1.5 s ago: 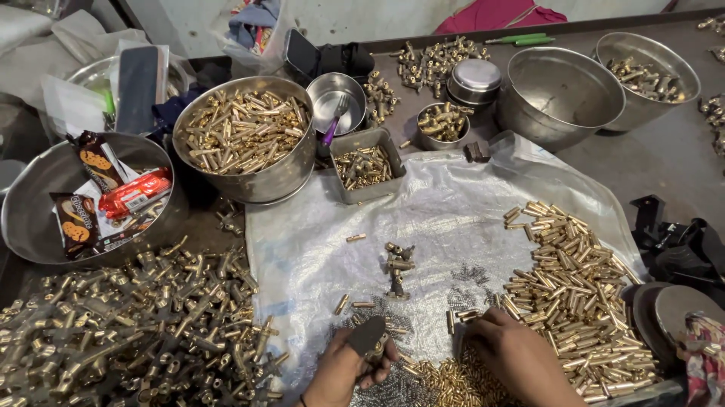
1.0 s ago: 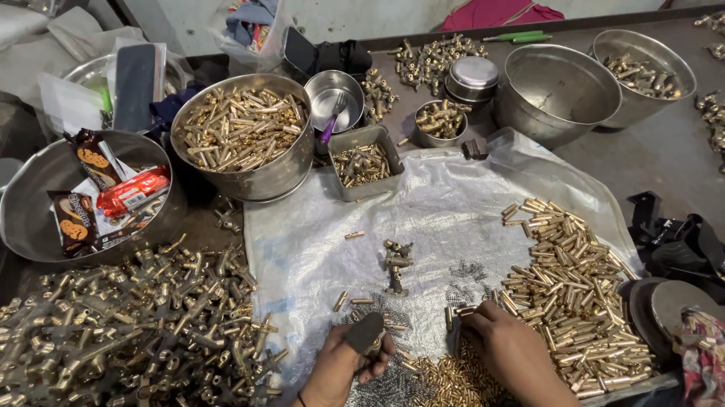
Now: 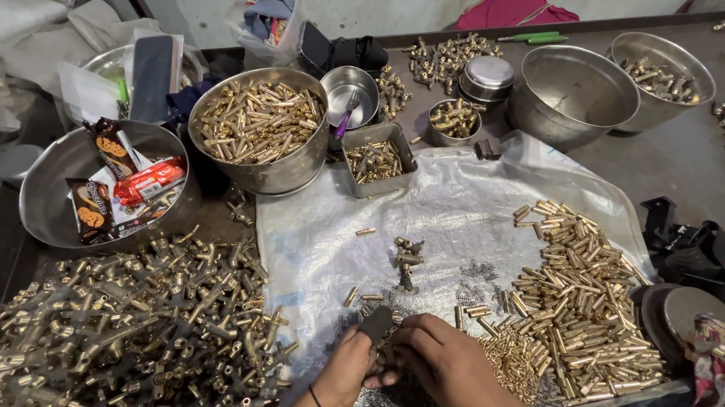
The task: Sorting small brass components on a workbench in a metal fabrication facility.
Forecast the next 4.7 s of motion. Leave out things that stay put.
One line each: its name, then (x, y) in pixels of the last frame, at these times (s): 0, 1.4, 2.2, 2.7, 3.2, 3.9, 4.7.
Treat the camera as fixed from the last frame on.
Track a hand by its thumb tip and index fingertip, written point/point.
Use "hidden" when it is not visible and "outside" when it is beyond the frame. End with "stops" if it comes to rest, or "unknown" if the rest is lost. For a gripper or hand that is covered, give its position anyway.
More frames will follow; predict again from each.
bunch of brass valve bodies: (383, 345) (386, 333) (401, 348) (395, 340) (391, 341) (394, 361) (399, 344)
left hand: (380, 314)/(396, 341) (406, 345)/(407, 320) (417, 362)/(421, 355) (411, 358)/(415, 339) (409, 355)/(409, 342) (405, 372)/(417, 351) (414, 360)/(422, 347)
right hand: (406, 357)/(401, 340) (465, 273)/(466, 259) (439, 325)/(432, 310) (426, 350)/(424, 334) (429, 351)/(418, 339) (421, 359)/(417, 347) (448, 325)/(443, 305)

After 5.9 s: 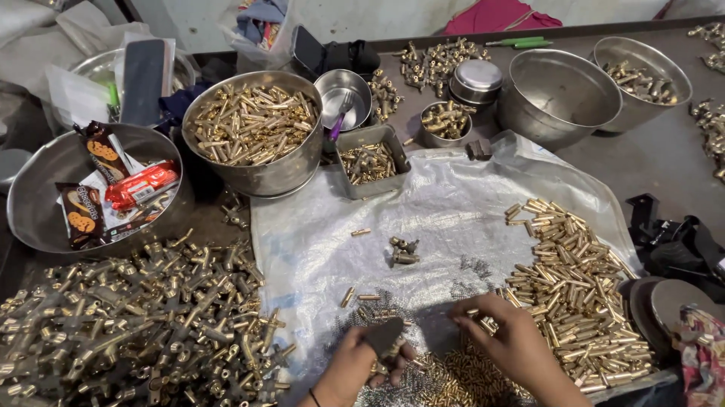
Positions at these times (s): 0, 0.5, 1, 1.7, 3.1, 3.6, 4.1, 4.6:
bunch of brass valve bodies: (389, 353) (389, 356) (387, 346) (379, 359) (378, 353) (379, 339) (381, 326) (387, 329)
brass valve body: (403, 244) (403, 244) (403, 244) (403, 244) (403, 244) (411, 276) hidden hidden
left hand: (401, 341)/(413, 356) (393, 327)/(405, 343) (391, 320)/(402, 348) (382, 321)/(400, 337) (377, 316)/(397, 333) (383, 322)/(395, 318) (393, 334)/(394, 314) (403, 340)/(401, 325)
right hand: (451, 333)/(445, 306) (456, 359)/(446, 340) (437, 345)/(436, 329) (407, 352)/(408, 340) (404, 303)/(405, 292) (403, 287)/(395, 268) (457, 279)/(466, 273) (448, 288)/(456, 274)

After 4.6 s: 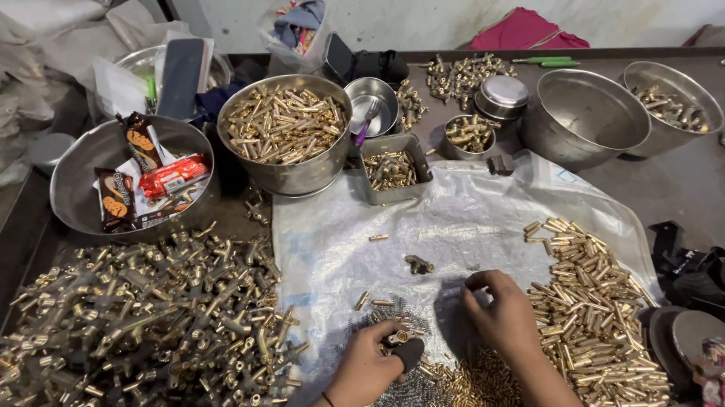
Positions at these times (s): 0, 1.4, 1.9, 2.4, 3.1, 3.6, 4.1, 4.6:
bunch of brass valve bodies: (399, 337) (401, 342) (410, 356) (406, 354) (405, 354) (394, 382) (394, 361) (387, 360)
left hand: (415, 349)/(412, 333) (407, 365)/(423, 338) (425, 372)/(426, 362) (422, 371)/(431, 355) (409, 370)/(416, 348) (418, 370)/(420, 358) (406, 337)/(416, 345) (392, 317)/(405, 349)
right hand: (462, 300)/(470, 287) (472, 343)/(476, 335) (454, 350)/(453, 338) (463, 325)/(459, 303) (436, 335)/(428, 319) (426, 360)/(424, 345) (449, 363)/(443, 339) (423, 357)/(417, 341)

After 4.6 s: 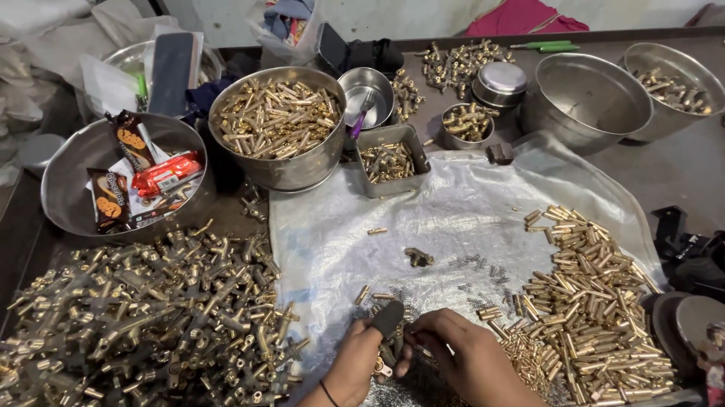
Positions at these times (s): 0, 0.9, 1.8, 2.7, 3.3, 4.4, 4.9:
bunch of brass valve bodies: (389, 353) (395, 352) (371, 316) (400, 347) (396, 349) (409, 333) (403, 347)
brass valve body: (419, 258) (419, 258) hidden (402, 345) (397, 348) (411, 332) (405, 346)
small brass pin: (376, 231) (376, 231) (376, 231) (376, 231) (376, 231) (432, 313) hidden
left hand: (392, 310)/(406, 342) (393, 316)/(402, 320) (383, 307)/(383, 290) (419, 353)/(423, 334) (409, 362)/(418, 331) (423, 343)/(426, 332) (424, 356)/(422, 342)
right hand: (424, 349)/(418, 333) (419, 323)/(425, 314) (380, 254)/(376, 236) (437, 339)/(430, 323) (423, 343)/(421, 331) (444, 309)/(434, 299) (423, 336)/(419, 322)

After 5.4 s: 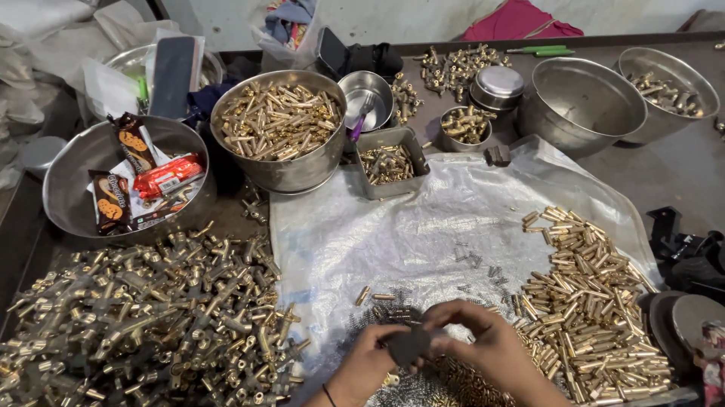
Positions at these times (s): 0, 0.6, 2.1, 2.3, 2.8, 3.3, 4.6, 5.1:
bunch of brass valve bodies: (406, 360) (386, 356) (359, 351) (200, 331) hidden hidden hidden hidden
left hand: (416, 345)/(423, 343) (395, 317)/(411, 329) (356, 334)/(357, 329) (235, 338)/(230, 303) (149, 330)/(128, 286) (141, 320)/(115, 289) unknown
right hand: (440, 344)/(434, 324) (470, 346)/(472, 328) (412, 362)/(417, 353) (428, 363)/(433, 355) (435, 361)/(440, 353) (429, 353)/(430, 344) unknown

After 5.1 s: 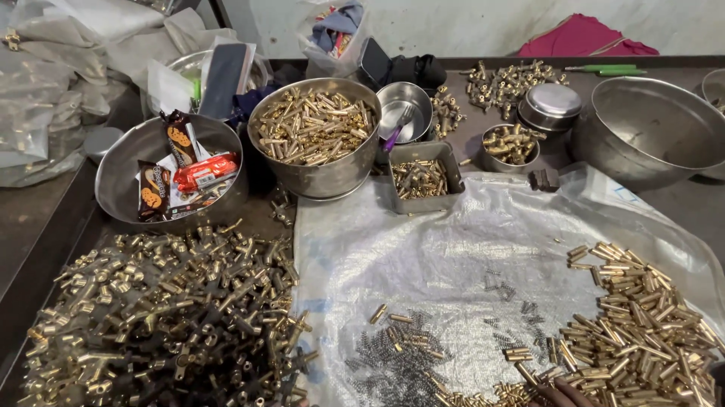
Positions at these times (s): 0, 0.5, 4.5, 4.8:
pile of small steel springs: (397, 362) (397, 362) (469, 313) (474, 311)

